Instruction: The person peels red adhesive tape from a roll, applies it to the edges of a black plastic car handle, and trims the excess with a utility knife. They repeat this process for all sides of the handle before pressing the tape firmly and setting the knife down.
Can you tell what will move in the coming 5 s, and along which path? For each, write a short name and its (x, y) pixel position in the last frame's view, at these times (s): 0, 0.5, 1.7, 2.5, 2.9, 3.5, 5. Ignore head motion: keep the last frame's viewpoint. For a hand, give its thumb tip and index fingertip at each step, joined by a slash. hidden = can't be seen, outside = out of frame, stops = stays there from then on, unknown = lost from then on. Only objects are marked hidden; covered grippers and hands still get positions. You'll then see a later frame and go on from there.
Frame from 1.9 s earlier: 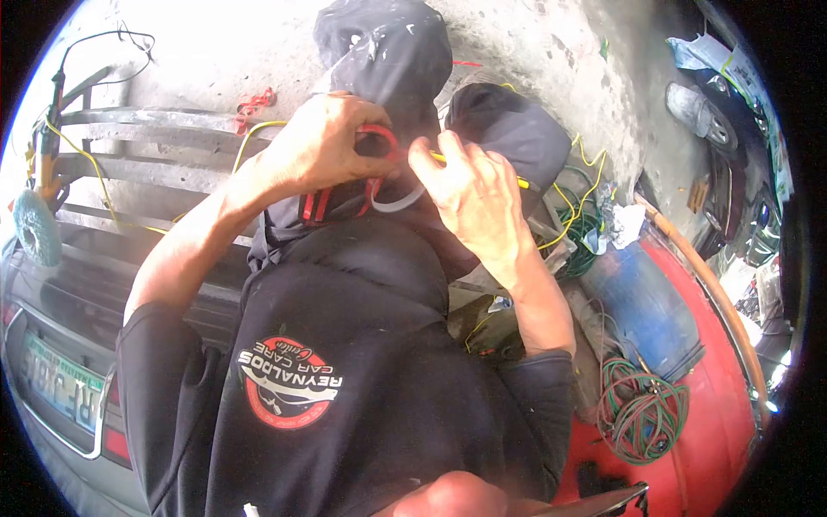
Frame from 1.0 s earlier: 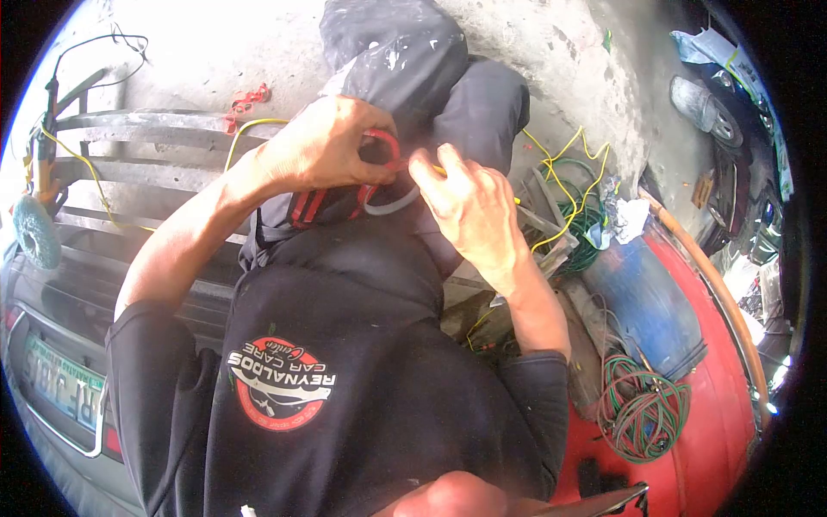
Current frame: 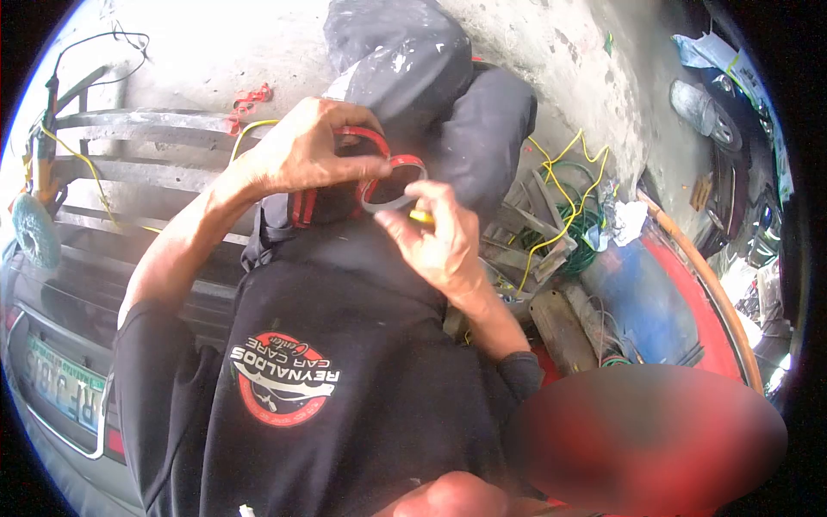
black plastic car handle trim with red tape: (333, 184) (319, 192) (322, 198) (324, 200) (323, 203) (325, 199) (318, 200)
roll of red adhesive tape: (394, 184) (397, 155) (383, 178) (391, 179) (391, 183) (394, 177) (396, 178)
yellow utility knife: (424, 216) (384, 206) (382, 219) (455, 200) (460, 190) (473, 190) (487, 187)
left hand: (384, 171)/(370, 142) (351, 148)/(337, 141) (351, 156)/(339, 146) (361, 155)/(353, 144) (369, 161)/(362, 151) (368, 161)/(361, 151) (361, 165)/(354, 156)
right hand: (379, 217)/(412, 187) (370, 192)/(385, 196) (360, 210)/(383, 200) (411, 201)/(405, 172) (415, 194)/(406, 166) (425, 191)/(422, 168) (435, 174)/(434, 155)

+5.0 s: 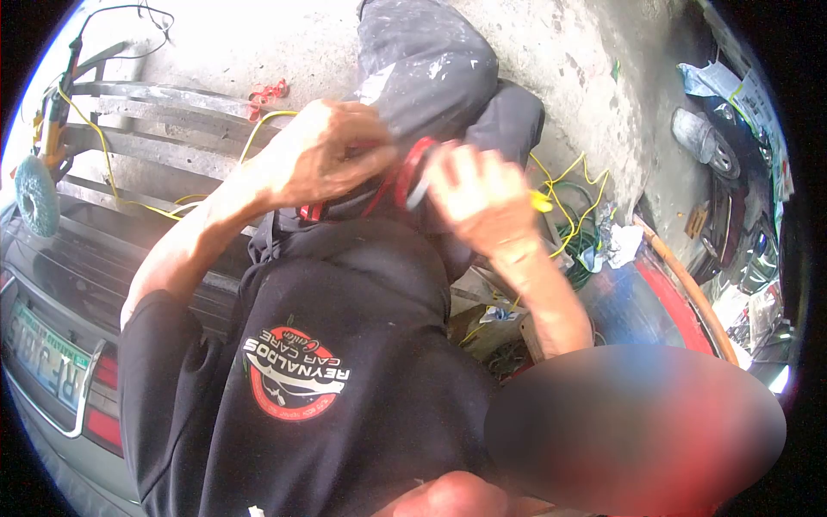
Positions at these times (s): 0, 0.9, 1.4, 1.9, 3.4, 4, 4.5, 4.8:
black plastic car handle trim with red tape: (344, 185) (344, 182) (341, 184) (342, 185) (340, 180) (352, 166) (357, 152) (363, 147)
roll of red adhesive tape: (419, 173) (408, 180) (402, 175) (401, 177) (416, 152) (585, 228) (530, 274) (537, 286)
yellow utility knife: (504, 189) (450, 182) (470, 177) (472, 172) (404, 182) (589, 261) (563, 281) (555, 287)
left hand: (390, 155)/(383, 146) (376, 142)/(366, 135) (381, 144)/(374, 135) (381, 145)/(375, 136) (373, 142)/(363, 135) (338, 102)/(345, 118) (343, 85)/(349, 102) (348, 85)/(345, 89)
right hand: (456, 174)/(457, 155) (427, 186)/(424, 161) (426, 183)/(423, 150) (429, 175)/(422, 146) (372, 180)/(392, 174) (570, 235)/(563, 236) (514, 267)/(509, 275) (526, 279)/(521, 286)

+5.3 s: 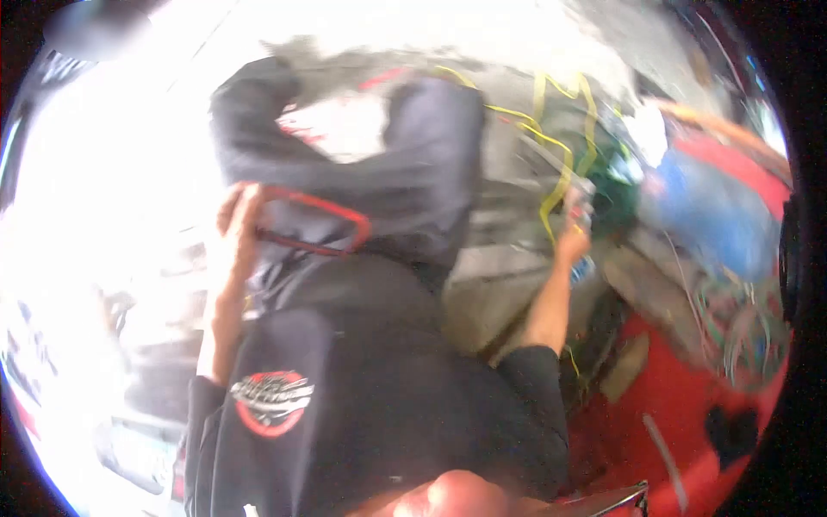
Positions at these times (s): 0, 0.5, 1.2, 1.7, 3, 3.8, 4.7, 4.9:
black plastic car handle trim with red tape: (306, 221) (319, 238) (305, 222) (307, 190) (261, 175) (275, 198) (333, 199) (324, 194)
roll of red adhesive tape: (580, 204) (569, 225) stops
yellow utility knife: (576, 230) (390, 216) (376, 210) (384, 202) (307, 215) (397, 228) (370, 193) (370, 189)
left hand: (249, 192)/(257, 192) (279, 203)/(287, 210) (245, 191)/(254, 199) (280, 212)/(274, 194) (217, 192)/(279, 133) (215, 164)/(308, 157) (317, 195)/(314, 161) (315, 203)/(272, 160)
right hand: (573, 211)/(574, 219) (345, 226)/(358, 194) (342, 184)/(341, 185) (364, 153)/(360, 169) (271, 222)/(275, 204) (389, 171)/(382, 181) (334, 195)/(335, 190) (337, 188)/(332, 183)

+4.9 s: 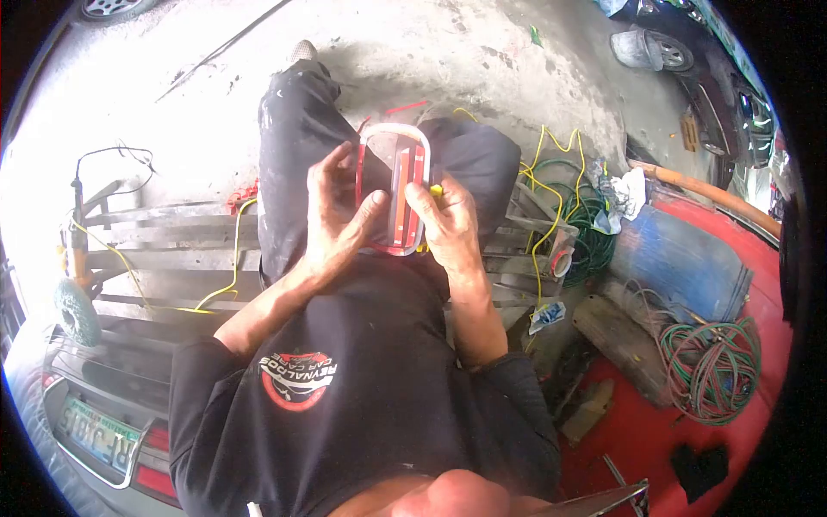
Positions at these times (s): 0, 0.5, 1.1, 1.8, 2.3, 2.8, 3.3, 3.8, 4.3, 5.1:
black plastic car handle trim with red tape: (393, 189) (376, 214) (370, 204) (376, 209) (355, 206) stops
yellow utility knife: (437, 193) (428, 234) (434, 245) (426, 213) (375, 217) (373, 218) (372, 218) (374, 220) (373, 221) (390, 220)
left hand: (381, 195)/(346, 148) (349, 165)/(356, 161) (310, 178)/(322, 176) (359, 189)/(361, 192) (344, 196)/(341, 200) (345, 196)/(344, 198) stops
right hand: (411, 185)/(402, 181) (431, 181)/(422, 184) (427, 223)/(420, 217) (430, 184)/(421, 184) (370, 210)/(366, 212) (367, 213)/(366, 212) (366, 213)/(364, 214) (367, 216)/(365, 217) (366, 217)/(363, 218) (378, 207)/(380, 202)

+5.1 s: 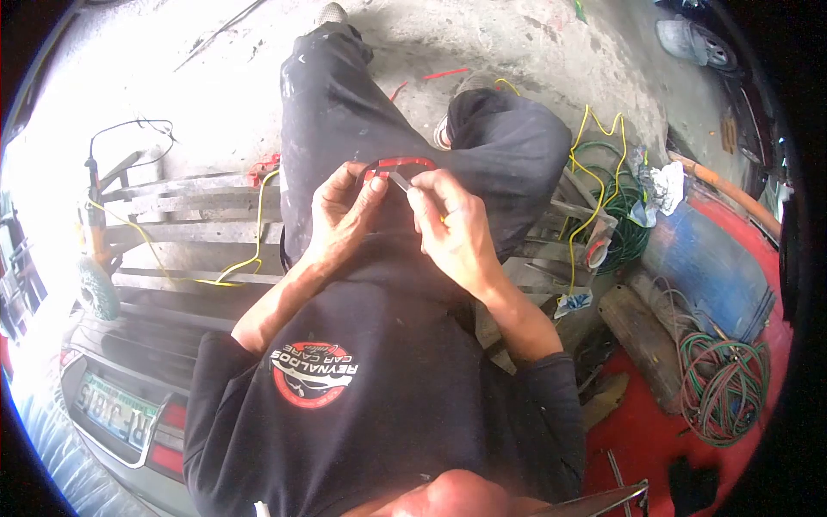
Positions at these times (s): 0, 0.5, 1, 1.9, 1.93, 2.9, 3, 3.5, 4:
black plastic car handle trim with red tape: (393, 191) (395, 192) (395, 195) (389, 192) (390, 191) (414, 189) (414, 191) (418, 174) (422, 174)
yellow utility knife: (429, 207) (420, 205) (418, 203) (432, 200) (434, 199) (447, 190) (447, 188) (453, 188) (444, 178)
left hand: (382, 180)/(381, 182) (382, 181)/(382, 182) (389, 184)/(388, 185) (354, 169)/(389, 169) (356, 169)/(391, 169) (400, 175)/(420, 191) (403, 175)/(427, 189) (389, 159)/(421, 161) (408, 163)/(436, 172)
right hand: (416, 191)/(418, 185) (413, 197)/(412, 196) (412, 193)/(411, 190) (404, 186)/(414, 175) (404, 184)/(414, 174) (426, 182)/(433, 173) (431, 183)/(436, 172) (430, 170)/(439, 161) (434, 169)/(439, 163)

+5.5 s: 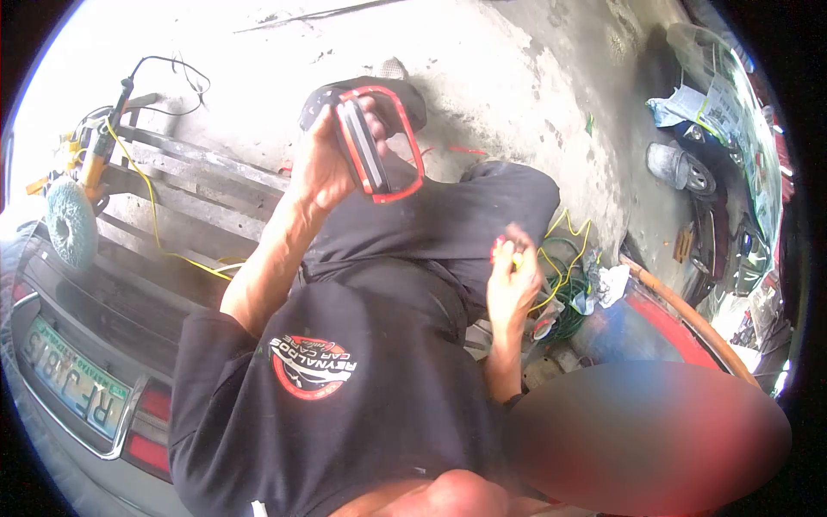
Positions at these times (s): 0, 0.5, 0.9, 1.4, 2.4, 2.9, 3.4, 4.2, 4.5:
black plastic car handle trim with red tape: (379, 145) (421, 199) (437, 199) (443, 212) (457, 212) stops
yellow utility knife: (517, 258) (513, 201) (563, 213) (467, 252) (472, 224) (474, 225) (489, 246) (477, 233) (475, 232)
left hand: (327, 103)/(373, 102) (405, 165)/(422, 173) (418, 167)/(427, 169) (427, 200)/(433, 192) (443, 196)/(451, 203) (441, 199)/(449, 204) (444, 196)/(453, 195) (445, 200)/(451, 203) (444, 200)/(451, 204)
right hand: (506, 242)/(507, 241) (509, 192)/(508, 185) (571, 183)/(560, 180) (463, 216)/(458, 210) (469, 227)/(470, 213) (473, 227)/(474, 215) (482, 240)/(491, 223) (471, 230)/(475, 215) (470, 226)/(472, 212)

